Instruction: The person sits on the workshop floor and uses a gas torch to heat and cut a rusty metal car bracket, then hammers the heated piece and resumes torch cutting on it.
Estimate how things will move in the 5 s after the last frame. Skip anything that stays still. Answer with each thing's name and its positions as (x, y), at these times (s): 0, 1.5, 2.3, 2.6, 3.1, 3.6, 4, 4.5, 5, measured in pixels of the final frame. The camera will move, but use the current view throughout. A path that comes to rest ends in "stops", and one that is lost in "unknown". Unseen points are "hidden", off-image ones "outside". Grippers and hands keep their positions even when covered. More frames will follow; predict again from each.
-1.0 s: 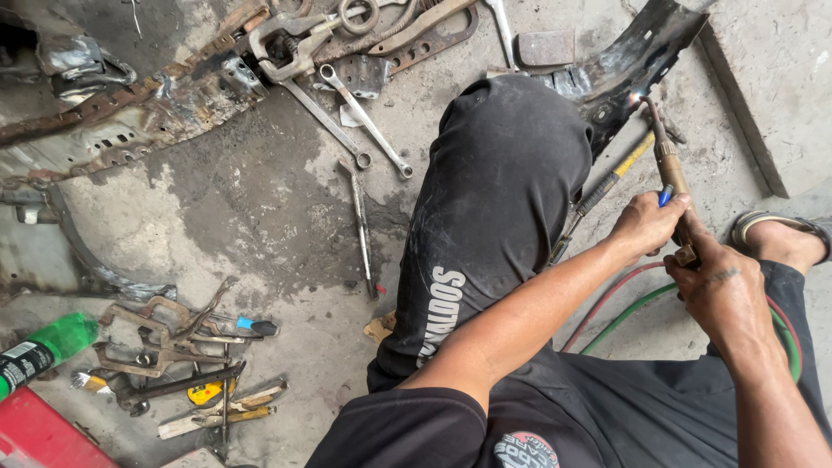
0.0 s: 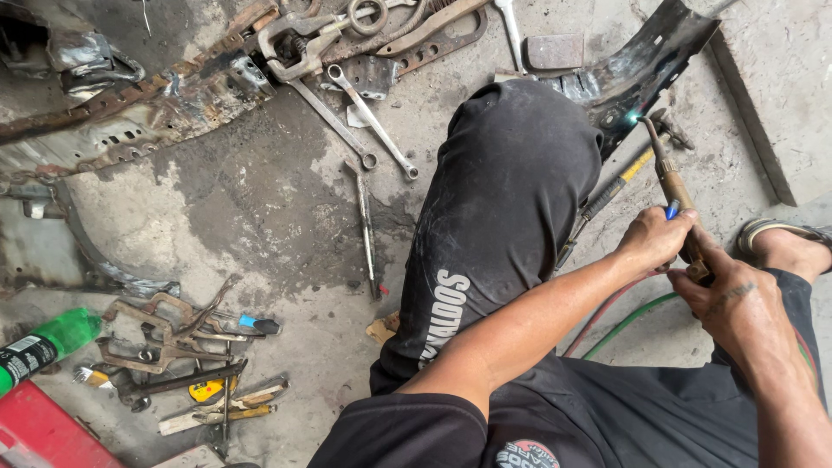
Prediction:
brass gas torch with hoses: (673, 190) (672, 184) (678, 175) (676, 185) (678, 176) (678, 182) (679, 181) (682, 175) (676, 181)

